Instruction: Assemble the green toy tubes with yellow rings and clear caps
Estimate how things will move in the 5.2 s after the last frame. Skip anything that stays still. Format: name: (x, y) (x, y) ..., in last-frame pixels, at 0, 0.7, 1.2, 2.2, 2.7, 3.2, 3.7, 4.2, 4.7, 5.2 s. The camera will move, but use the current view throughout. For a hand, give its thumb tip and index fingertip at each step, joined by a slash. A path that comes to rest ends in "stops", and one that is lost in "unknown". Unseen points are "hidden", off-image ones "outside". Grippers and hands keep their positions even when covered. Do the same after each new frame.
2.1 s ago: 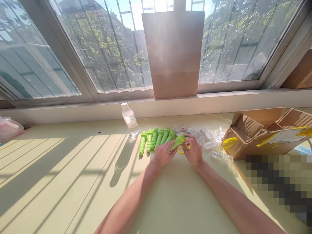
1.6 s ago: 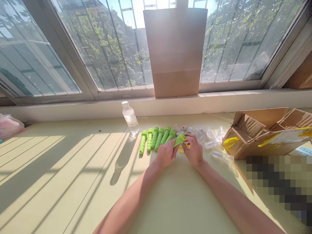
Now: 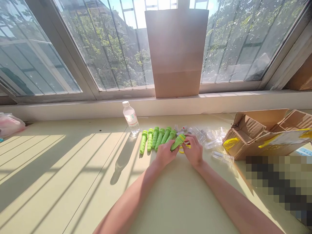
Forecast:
left hand: (178, 146)/(176, 143) (178, 146)/(176, 144) (178, 146)/(177, 143) (179, 146)/(179, 146) (180, 146)/(179, 145) (178, 145)/(178, 150) (180, 147)/(177, 144) (178, 145)/(177, 141) (178, 145)/(178, 145) (178, 145)/(178, 144)

